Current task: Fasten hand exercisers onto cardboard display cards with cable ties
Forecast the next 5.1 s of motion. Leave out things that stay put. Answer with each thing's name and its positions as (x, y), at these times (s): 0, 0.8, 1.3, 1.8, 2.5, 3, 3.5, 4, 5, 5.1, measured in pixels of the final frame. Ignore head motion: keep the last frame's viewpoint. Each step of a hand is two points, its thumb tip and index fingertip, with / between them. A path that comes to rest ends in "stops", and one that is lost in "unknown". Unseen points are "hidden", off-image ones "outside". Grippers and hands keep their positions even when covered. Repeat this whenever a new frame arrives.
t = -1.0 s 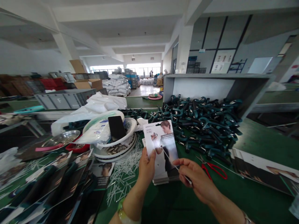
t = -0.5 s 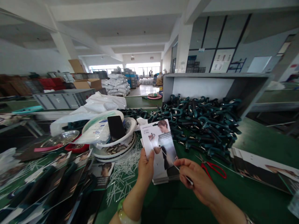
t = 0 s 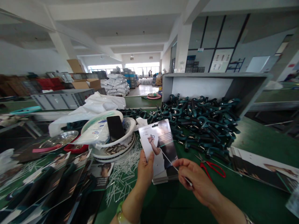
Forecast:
printed cardboard display card: (161, 149) (166, 153) (175, 166) (164, 168) (150, 162) (161, 167) (169, 162) (166, 158) (168, 163) (168, 162)
white cable tie: (176, 167) (177, 168) hidden hidden (155, 162) hidden hidden hidden (169, 160) (169, 158)
right hand: (179, 170)/(175, 166) (171, 164)/(172, 160) unknown

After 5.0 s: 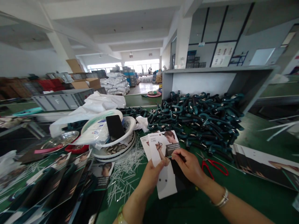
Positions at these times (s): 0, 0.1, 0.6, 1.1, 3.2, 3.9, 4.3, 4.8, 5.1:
printed cardboard display card: (168, 162) (168, 161) (169, 163) (169, 165) (157, 156) (162, 155) stops
white cable tie: (170, 159) (169, 157) (168, 160) (168, 164) hidden (160, 157) stops
white cable tie: (228, 165) (228, 165) (228, 165) (228, 165) hidden (174, 190) (172, 176) (175, 171) (169, 164)
left hand: (167, 160)/(165, 161) (167, 160)/(165, 162) (169, 161)/(167, 157) (169, 162)/(168, 164) (151, 155)/(142, 150) (149, 161)/(150, 161) (155, 168)/(155, 172) (154, 168)/(152, 171) (155, 166)/(152, 168)
right hand: (174, 154)/(173, 157) (173, 156)/(171, 159) (174, 164)/(168, 163) (175, 168)/(172, 170) unknown

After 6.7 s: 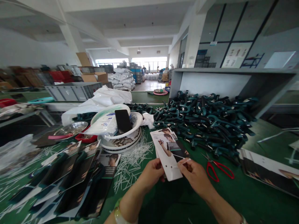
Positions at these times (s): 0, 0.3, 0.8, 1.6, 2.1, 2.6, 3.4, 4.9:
printed cardboard display card: (172, 156) (172, 156) (177, 145) (175, 144) (173, 143) (170, 146) (172, 151) (172, 154)
white cable tie: (181, 163) (179, 160) (175, 153) (178, 151) (181, 153) (179, 152) hidden hidden
left hand: (171, 170)/(171, 166) (169, 167)/(167, 167) (174, 149)/(176, 155) (178, 146)/(182, 149) (185, 154)/(181, 157) (178, 150)/(170, 152) (159, 156)/(159, 153) (159, 153)/(158, 148)
right hand: (181, 162)/(181, 166) (179, 176)/(173, 164) (186, 159)/(183, 153) (186, 156)/(183, 153) (187, 156)/(183, 154) (183, 162)/(178, 155) (200, 145)/(198, 145) (181, 157)/(178, 151)

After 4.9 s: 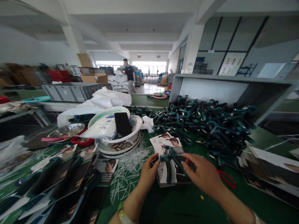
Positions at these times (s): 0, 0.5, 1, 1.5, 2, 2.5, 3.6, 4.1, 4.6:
left hand: (159, 160)/(158, 154) (172, 148)/(172, 146) (169, 152)/(173, 152) (169, 153)/(173, 153) (169, 155)/(172, 151) (173, 151)/(175, 153) (172, 158)/(170, 156) (157, 160)/(153, 156) (163, 169)/(164, 168)
right hand: (182, 165)/(179, 158) (175, 162)/(172, 163) (171, 155)/(173, 161) (171, 155)/(173, 161) (170, 156)/(174, 160) (173, 155)/(170, 154) (176, 164)/(174, 168) (185, 179)/(183, 180) (170, 168)/(168, 164)

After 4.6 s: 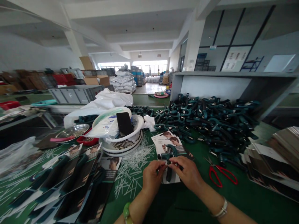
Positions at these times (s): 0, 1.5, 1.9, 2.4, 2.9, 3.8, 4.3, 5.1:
left hand: (164, 166)/(165, 165) (164, 165)/(168, 165) (164, 165)/(167, 165) (165, 165)/(167, 166) (166, 167)/(169, 166) (169, 166)/(171, 167) (162, 167)/(165, 161) (164, 163)/(164, 158)
right hand: (170, 164)/(169, 161) (168, 168)/(169, 162) (169, 168)/(170, 162) (169, 170)/(168, 163) (166, 173)/(166, 166) (174, 167)/(172, 162) (166, 164)/(161, 166) (174, 168)/(172, 172)

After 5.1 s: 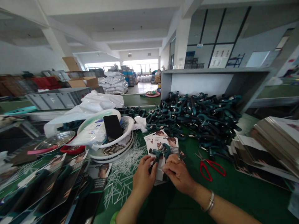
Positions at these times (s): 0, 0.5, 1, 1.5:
white cable tie: (161, 168) (163, 165) (164, 161) (166, 159)
red-handled scissors: (207, 165) (206, 166) (206, 172) (183, 159)
left hand: (155, 164)/(155, 159) (155, 166)/(154, 159) (157, 164)/(156, 159) (161, 160)/(162, 162)
right hand: (163, 168)/(162, 173) (210, 170)/(207, 161) (208, 176)/(199, 162) (187, 163)/(177, 157)

